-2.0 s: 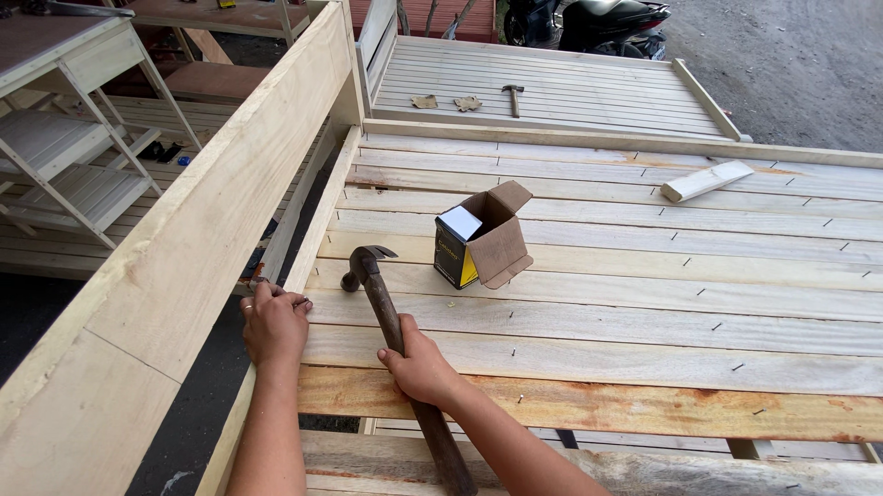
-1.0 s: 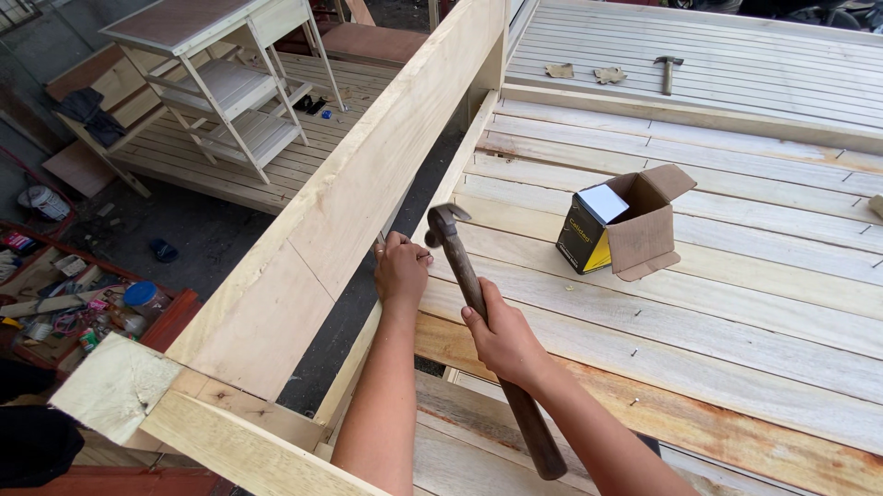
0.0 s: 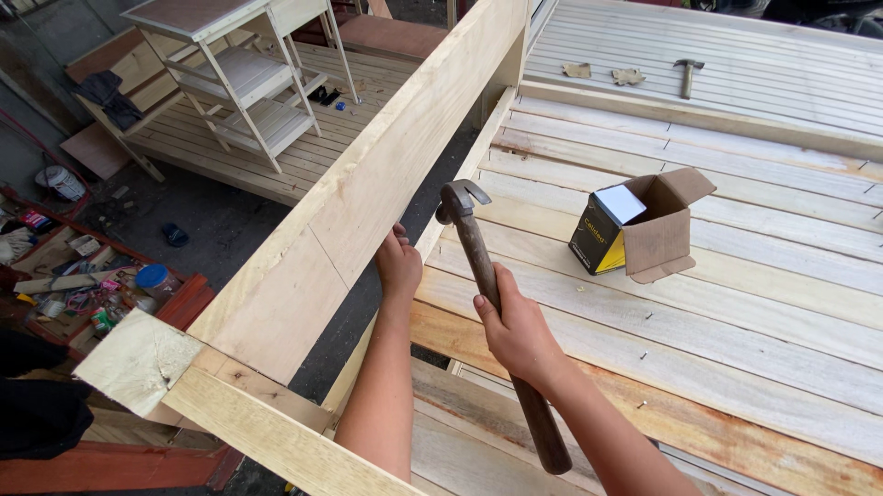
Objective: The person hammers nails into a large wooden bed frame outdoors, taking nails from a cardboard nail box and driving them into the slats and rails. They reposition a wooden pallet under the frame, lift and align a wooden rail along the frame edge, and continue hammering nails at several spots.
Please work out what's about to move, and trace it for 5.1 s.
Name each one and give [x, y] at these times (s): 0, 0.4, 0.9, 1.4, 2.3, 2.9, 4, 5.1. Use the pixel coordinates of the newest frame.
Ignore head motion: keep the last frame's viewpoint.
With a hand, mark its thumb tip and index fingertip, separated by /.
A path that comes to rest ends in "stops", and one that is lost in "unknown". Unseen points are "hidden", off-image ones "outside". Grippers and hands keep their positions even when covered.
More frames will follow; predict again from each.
claw hammer with dark wooden handle: [493, 300] [494, 311] [664, 316] [731, 359] [701, 363] [681, 358] [679, 357] [578, 338]
open cardboard nail box: [633, 229] [633, 229] [633, 229] [652, 254] [610, 296] [605, 284] [598, 269] [617, 247]
left hand: [404, 241]/[404, 220] [403, 236]/[406, 218] [566, 236]/[585, 216] [652, 281]/[647, 275] [633, 292]/[636, 286] [606, 266]/[614, 261] [596, 252]/[612, 246] [474, 259]/[477, 252]
right hand: [476, 297]/[485, 272] [473, 299]/[482, 286] [641, 312]/[650, 277] [704, 349]/[729, 319] [671, 357]/[696, 327] [651, 356]/[671, 324] [649, 355]/[670, 321] [553, 340]/[559, 293]

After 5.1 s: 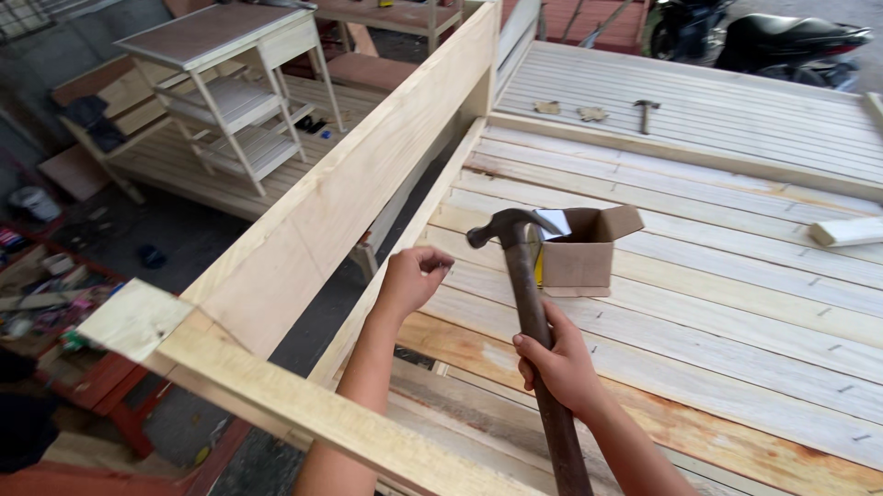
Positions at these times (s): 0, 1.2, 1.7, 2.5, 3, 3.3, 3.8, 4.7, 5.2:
claw hammer with dark wooden handle: [538, 338] [482, 355] [482, 357] [481, 355] [482, 351] [465, 340] [456, 351] [469, 351] [458, 354]
small steel nail: [444, 265] [388, 285] [386, 284] [385, 286] [386, 288] [386, 288] [388, 288] stops
left hand: [446, 270]/[449, 263] [392, 286]/[386, 284] [390, 287]/[389, 287] [389, 287]/[389, 289] [392, 293]/[390, 290] [392, 293]/[390, 290] [391, 293]/[390, 290] [384, 302]/[360, 288] [383, 302]/[367, 290]
right hand: [516, 340]/[522, 298] [463, 354]/[470, 320] [463, 354]/[469, 322] [460, 352]/[468, 322] [458, 340]/[463, 317] [446, 335]/[449, 312] [437, 338]/[442, 316] [449, 337]/[455, 319] [438, 341]/[441, 322]

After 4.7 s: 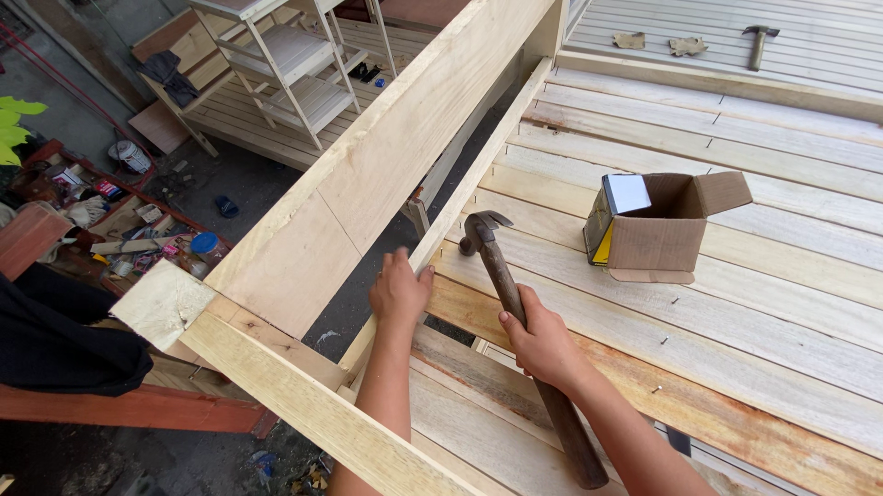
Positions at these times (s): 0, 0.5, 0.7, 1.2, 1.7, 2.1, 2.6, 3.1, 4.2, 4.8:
claw hammer with dark wooden handle: [521, 328] [508, 330] [514, 315] [507, 291] [501, 324] [640, 310] [789, 341] [763, 318] [726, 324] [743, 356]
open cardboard nail box: [650, 226] [650, 226] [650, 226] [650, 226] [650, 226] [650, 226] [642, 224] [618, 263] [608, 256] [606, 269]
left hand: [431, 267]/[407, 252] [430, 267]/[414, 254] [432, 264]/[416, 255] [432, 261]/[416, 251] [430, 256]/[416, 248] [496, 220]/[496, 199] [674, 248]/[669, 243] [619, 255]/[628, 245] [632, 241]/[635, 237] [631, 250]/[633, 251]
right hand: [499, 313]/[507, 292] [487, 316]/[492, 294] [493, 306]/[498, 280] [492, 294]/[500, 260] [480, 302]/[486, 278] [610, 302]/[620, 261] [735, 331]/[776, 295] [703, 328]/[736, 299] [673, 333]/[703, 298] [711, 338]/[718, 331]

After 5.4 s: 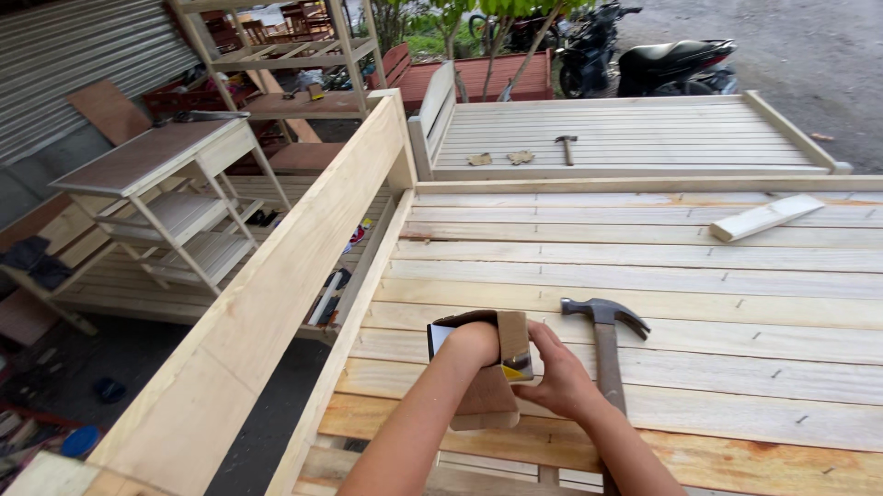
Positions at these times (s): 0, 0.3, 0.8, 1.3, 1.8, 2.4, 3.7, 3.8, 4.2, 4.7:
claw hammer with dark wooden handle: [610, 386] [610, 386] [610, 386] [612, 395] [484, 380] [407, 412] [414, 440] [411, 442] [391, 454] [396, 455]
open cardboard nail box: [483, 362] [458, 344] [484, 310] [475, 309] stops
small steel nail: hidden hidden hidden [462, 335] [336, 380] [311, 392] [322, 409] [322, 408] stops
left hand: [506, 341]/[514, 338] [466, 330]/[475, 325] [447, 308]/[453, 310] [463, 336]/[469, 331] [335, 393]/[333, 371] [318, 395]/[314, 380] [325, 412]/[323, 383] [324, 413]/[321, 378] [327, 413]/[294, 367] [326, 412]/[302, 365]
right hand: [509, 385]/[513, 318] [488, 358]/[492, 304] [498, 353]/[515, 309] [592, 373]/[623, 372] [489, 358]/[497, 334] [394, 404]/[408, 390] [390, 433]/[404, 418] [390, 433]/[398, 420] [369, 436]/[378, 435] [378, 438]/[391, 441]

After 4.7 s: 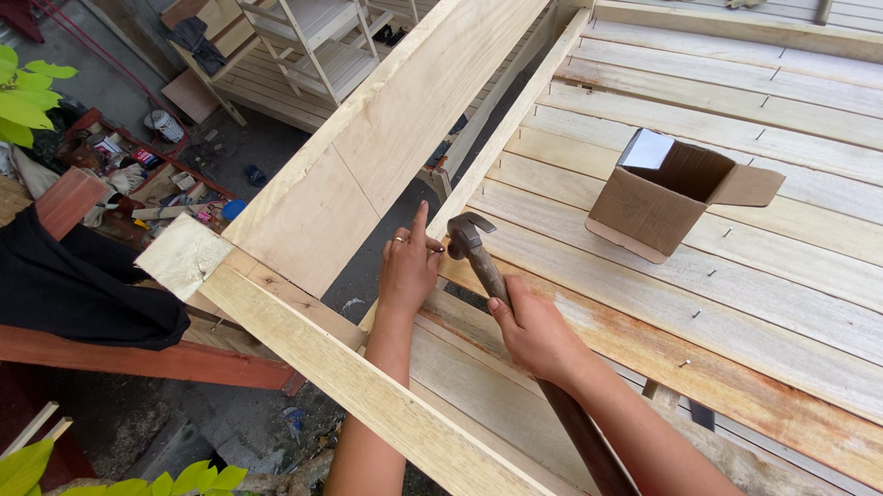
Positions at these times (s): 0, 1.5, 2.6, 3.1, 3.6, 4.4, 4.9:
claw hammer with dark wooden handle: [519, 331] [513, 318] [814, 322] [737, 301] [744, 298] [780, 304] [643, 293]
open cardboard nail box: [660, 194] [660, 194] [635, 235] [617, 224] [629, 224] [701, 179] [701, 179]
left hand: [437, 255]/[422, 202] [431, 263]/[412, 198] [663, 212]/[666, 209] [664, 218]/[667, 206] [646, 217]/[652, 215] [703, 143]/[711, 123] [495, 202]/[495, 192]
right hand: [492, 301]/[502, 307] [485, 289]/[494, 291] [762, 298]/[788, 278] [686, 309]/[711, 273] [693, 306]/[718, 270] [724, 289]/[750, 268] [608, 294]/[615, 262]

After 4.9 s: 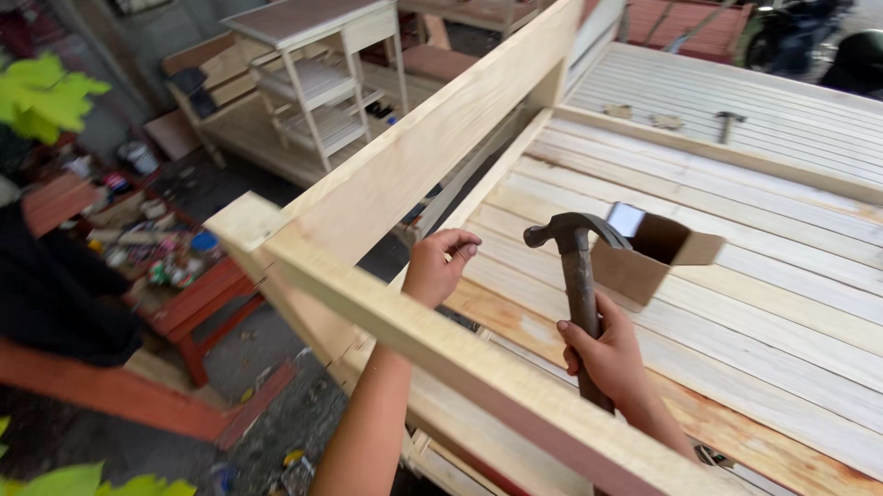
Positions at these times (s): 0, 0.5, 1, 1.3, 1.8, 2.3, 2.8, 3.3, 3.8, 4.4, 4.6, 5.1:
claw hammer with dark wooden handle: [585, 324] [512, 328] [554, 370] [529, 346] [526, 366] [513, 351] [518, 349] [519, 352] [520, 372] [653, 375] [734, 407] [728, 459]
open cardboard nail box: [640, 254] [640, 254] [640, 254] [640, 254] [640, 254] [640, 254] [640, 254] [640, 254] [640, 254] [640, 254] [648, 283] [608, 319]
left hand: [475, 246]/[476, 239] [404, 299]/[401, 285] [406, 281]/[407, 277] [404, 275]/[408, 265] [391, 284]/[398, 280] [391, 285]/[392, 273] [393, 280]/[384, 258] [369, 294]/[367, 288] [381, 288]/[380, 284] [578, 263]/[578, 248] [654, 245]/[656, 235] [632, 322]/[641, 321]
right hand: [559, 325]/[565, 302] [499, 346]/[498, 320] [487, 317]/[499, 319] [479, 317]/[498, 331] [469, 331]/[484, 338] [458, 298]/[476, 325] [457, 294]/[479, 323] [460, 291]/[476, 318] [459, 312]/[480, 339] [636, 336]/[635, 328] [703, 390]/[719, 356] [707, 420]/[725, 390]

